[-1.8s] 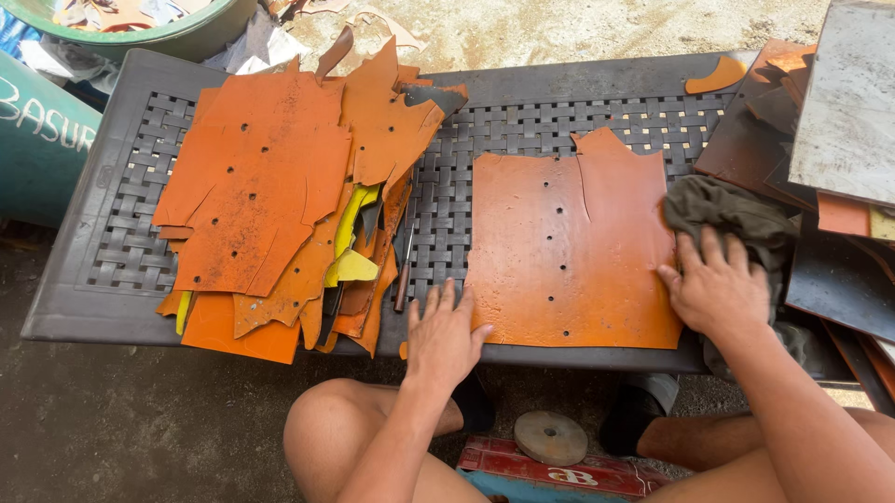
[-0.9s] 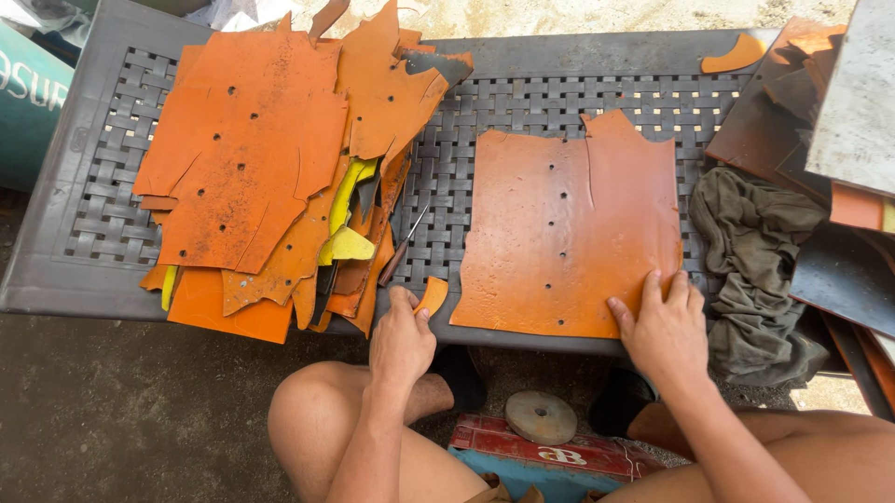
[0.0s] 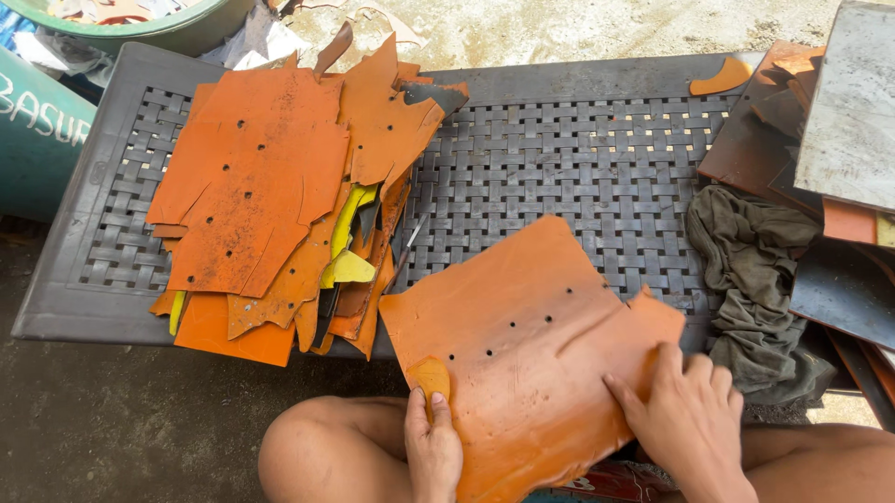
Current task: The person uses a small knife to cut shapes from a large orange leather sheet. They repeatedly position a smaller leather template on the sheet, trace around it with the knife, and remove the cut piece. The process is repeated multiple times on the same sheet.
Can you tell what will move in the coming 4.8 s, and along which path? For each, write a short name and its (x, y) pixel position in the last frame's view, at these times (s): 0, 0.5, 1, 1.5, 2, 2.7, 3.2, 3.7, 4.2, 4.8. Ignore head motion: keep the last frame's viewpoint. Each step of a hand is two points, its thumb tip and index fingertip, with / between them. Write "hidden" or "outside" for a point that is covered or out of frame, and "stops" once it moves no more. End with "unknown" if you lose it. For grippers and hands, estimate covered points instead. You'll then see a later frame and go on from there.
large orange sheet with punched holes: (529, 361) (590, 293) (550, 288) (549, 272) (590, 272) (583, 273) (583, 273) (583, 273) (583, 273) (600, 285)
small curved orange template: (432, 381) (491, 201) (509, 363) (488, 314) (495, 282) (480, 262) (474, 267) (505, 251) (494, 212) (494, 212)
thin knife with brown wooden handle: (406, 251) (406, 251) (406, 251) (406, 251) (406, 251) (406, 251) (406, 251) (406, 251) (406, 208) (433, 196)
left hand: (437, 392)/(437, 377) (481, 215)/(470, 204) (513, 376)/(518, 358) (479, 329)/(470, 318) (479, 305)/(473, 292) (494, 296)/(462, 265) (481, 301)/(459, 271) (503, 270)/(501, 251) (427, 240)/(421, 238) (482, 253)/(476, 262)
right hand: (617, 387)/(668, 358) (583, 438)/(605, 395) (608, 280)/(662, 244) (637, 297)/(673, 302) (672, 281)/(692, 280) (594, 316)/(613, 286) (583, 282)/(604, 243) (528, 267)/(530, 249) (544, 259)/(557, 222) (547, 294)/(560, 232)

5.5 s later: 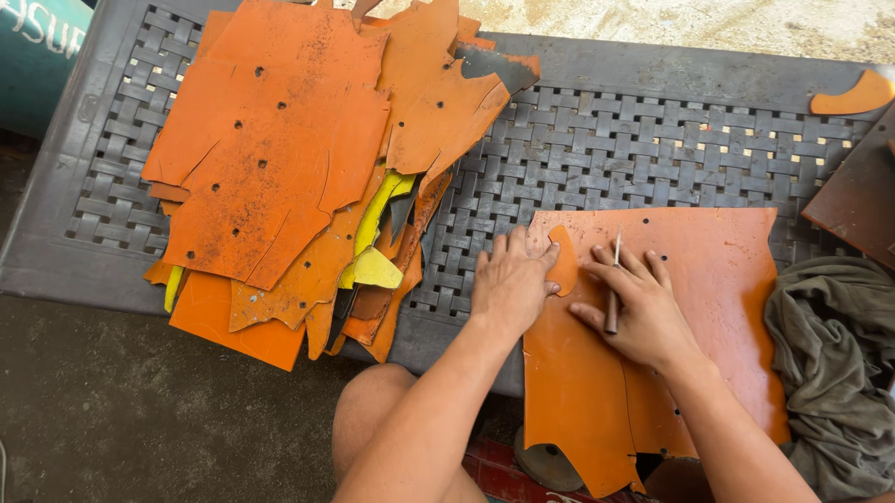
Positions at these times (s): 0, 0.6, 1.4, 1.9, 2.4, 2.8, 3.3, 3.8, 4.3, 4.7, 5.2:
small curved orange template: (564, 260) (559, 226) (551, 220) (552, 218) (552, 217) (549, 219) (547, 219) (550, 211) (564, 231) stops
thin knife with brown wooden handle: (614, 286) (592, 265) (587, 260) (588, 259) (590, 259) (590, 260) (588, 260) (591, 262) (624, 209) (620, 214) (606, 313)
left hand: (557, 289)/(557, 245) (549, 270)/(552, 235) (546, 268)/(550, 233) (549, 268)/(550, 234) (546, 268)/(551, 237) (533, 260)/(551, 236) (524, 252)/(552, 233) (556, 274)/(555, 242) (545, 265)/(549, 250) (542, 267)/(548, 248) (555, 260)/(544, 266)
right hand: (580, 304)/(593, 262) (561, 285)/(566, 253) (559, 282)/(564, 250) (558, 283)/(563, 250) (559, 285)/(565, 255) (559, 286)/(567, 256) (558, 284)/(565, 256) (569, 287)/(574, 256) (600, 196)/(581, 211) (596, 205)/(580, 221) (592, 290)/(597, 307)

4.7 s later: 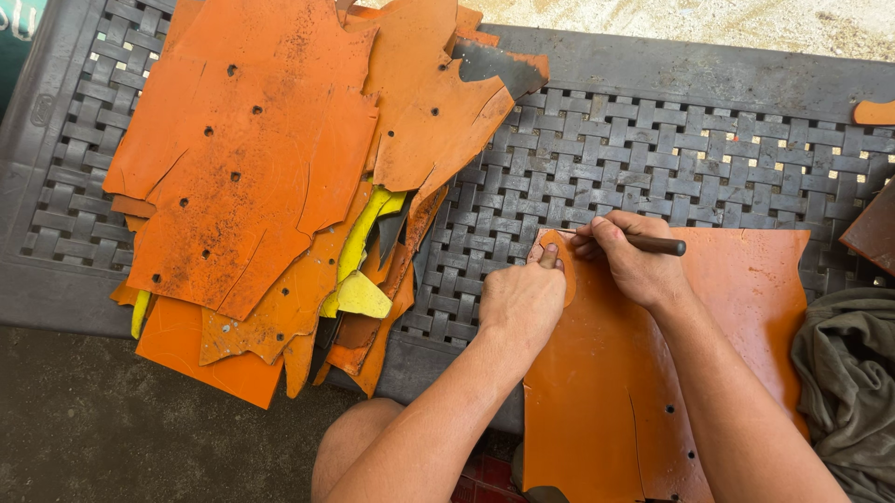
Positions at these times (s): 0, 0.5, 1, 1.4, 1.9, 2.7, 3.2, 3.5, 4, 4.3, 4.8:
small curved orange template: (564, 264) (564, 258) (561, 249) (554, 244) hidden hidden (548, 266) (545, 282) (544, 279) (545, 272) (550, 260)
thin knife with brown wooden handle: (626, 239) (608, 346) (646, 336) (664, 327) (596, 364) (590, 354) (614, 194) (545, 215) (536, 218) (510, 230) (549, 168)
left hand: (539, 287)/(546, 263) (553, 278)/(541, 281) (544, 283)/(542, 282) (544, 283)/(543, 285) (558, 268)/(555, 269) (559, 271)/(560, 269) (595, 289)/(587, 278) (596, 296)/(584, 288) (595, 304)/(580, 293) (601, 305)/(586, 300) (594, 296)/(566, 278)
right hand: (600, 220)/(583, 235) (592, 315)/(597, 331) (617, 310)/(595, 318) (631, 293)/(611, 302) (561, 325)/(558, 323) (564, 319)/(577, 332) (566, 189)/(562, 217) (518, 229)/(523, 245) (512, 236)/(528, 245) (491, 221)/(523, 224) (524, 179)/(536, 200)

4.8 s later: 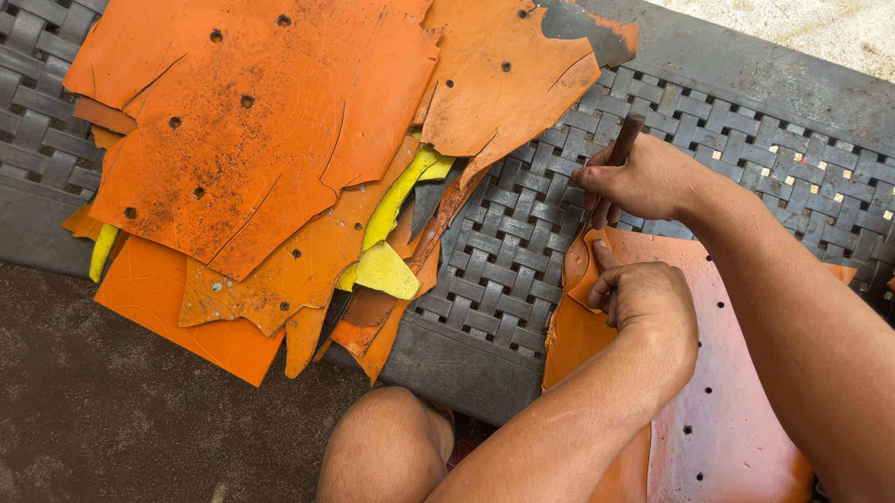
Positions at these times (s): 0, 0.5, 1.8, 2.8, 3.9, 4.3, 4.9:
small curved orange template: (587, 268) (588, 269) (625, 311) (634, 284) (632, 285) (635, 282) (637, 270)
thin knife with brown wooden handle: (613, 168) (652, 154) (673, 355) (674, 333) (671, 334) (671, 335) (729, 241)
left hand: (631, 316)/(603, 291) (623, 310)/(605, 291) (614, 345)/(601, 288) (615, 309)/(622, 272) (580, 303)/(623, 272) (616, 317)/(623, 274) (603, 303)/(615, 279)
right hand: (582, 176)/(588, 200) (617, 167)/(623, 195) (627, 373)/(637, 320) (621, 342)/(642, 303) (617, 344)/(640, 304) (620, 343)/(641, 304) (705, 216)/(674, 236)

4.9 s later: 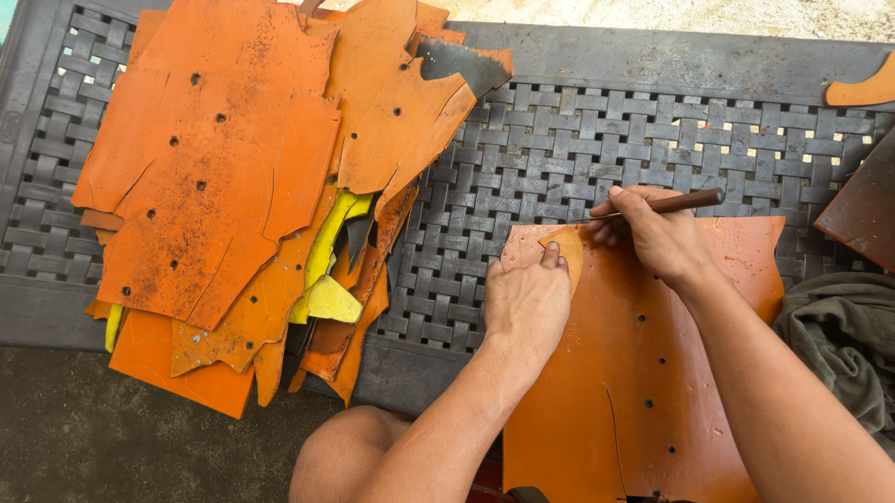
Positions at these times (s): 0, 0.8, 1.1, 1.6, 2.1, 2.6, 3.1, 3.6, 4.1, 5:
small curved orange template: (569, 251) (571, 253) (571, 238) (568, 255) (565, 270) (562, 284) (562, 283) (567, 260) (566, 260) (564, 314)
thin knife with brown wooden handle: (646, 208) (635, 311) (628, 370) (561, 382) (770, 310) (558, 217) (554, 221) (578, 165) (581, 173) (778, 358)
left hand: (543, 287)/(555, 263) (548, 284)/(551, 274) (557, 267)/(557, 276) (566, 271)/(567, 273) (577, 275)/(585, 279) (591, 276)/(586, 278) (597, 284)/(588, 281) (591, 283)/(579, 264) (587, 283)/(575, 249) (525, 309)/(549, 272)
right hand: (618, 190)/(600, 214) (607, 278)/(604, 297) (596, 329)/(585, 331) (542, 351)/(549, 328) (741, 254)/(708, 241) (526, 235)/(555, 252) (527, 241)/(549, 247) (539, 172)/(550, 196) (546, 179)/(557, 204) (725, 347)/(728, 344)

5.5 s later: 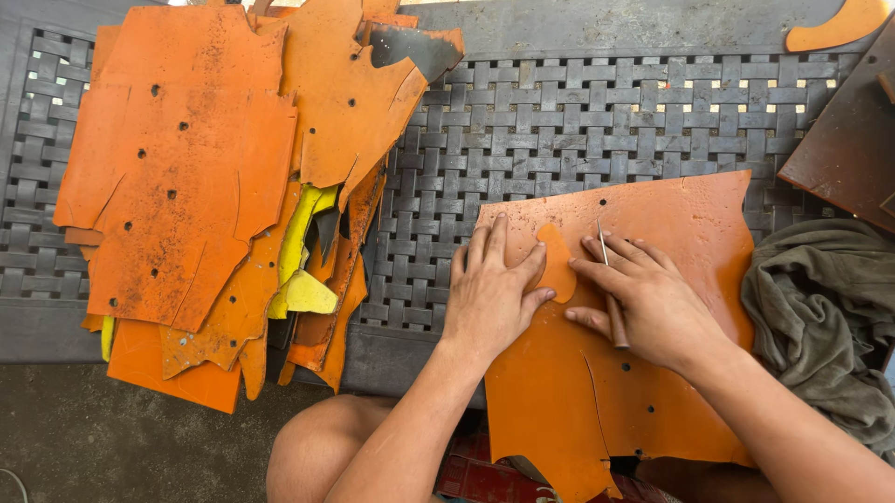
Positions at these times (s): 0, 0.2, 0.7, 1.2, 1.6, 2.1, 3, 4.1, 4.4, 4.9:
small curved orange template: (557, 263) (563, 245) (563, 238) (563, 237) (563, 237) (563, 240) (562, 240) (571, 231) stops
thin knife with brown wooden handle: (611, 289) (603, 279) (602, 276) (603, 276) (603, 277) (603, 277) (602, 279) (635, 198) (629, 208) (627, 333)
left hand: (551, 298)/(543, 250) (564, 281)/(550, 235) (563, 274)/(554, 225) (560, 273)/(554, 227) (560, 273)/(555, 226) (538, 258)/(555, 225) (541, 258)/(554, 227) (545, 260)/(549, 235) stops
right hand: (574, 308)/(581, 262) (570, 292)/(570, 253) (571, 284)/(569, 253) (570, 286)/(571, 255) (570, 286)/(571, 255) (570, 287)/(571, 255) (567, 287)/(569, 257) (606, 176)/(590, 200) (596, 188)/(588, 209) (595, 295)/(586, 309)

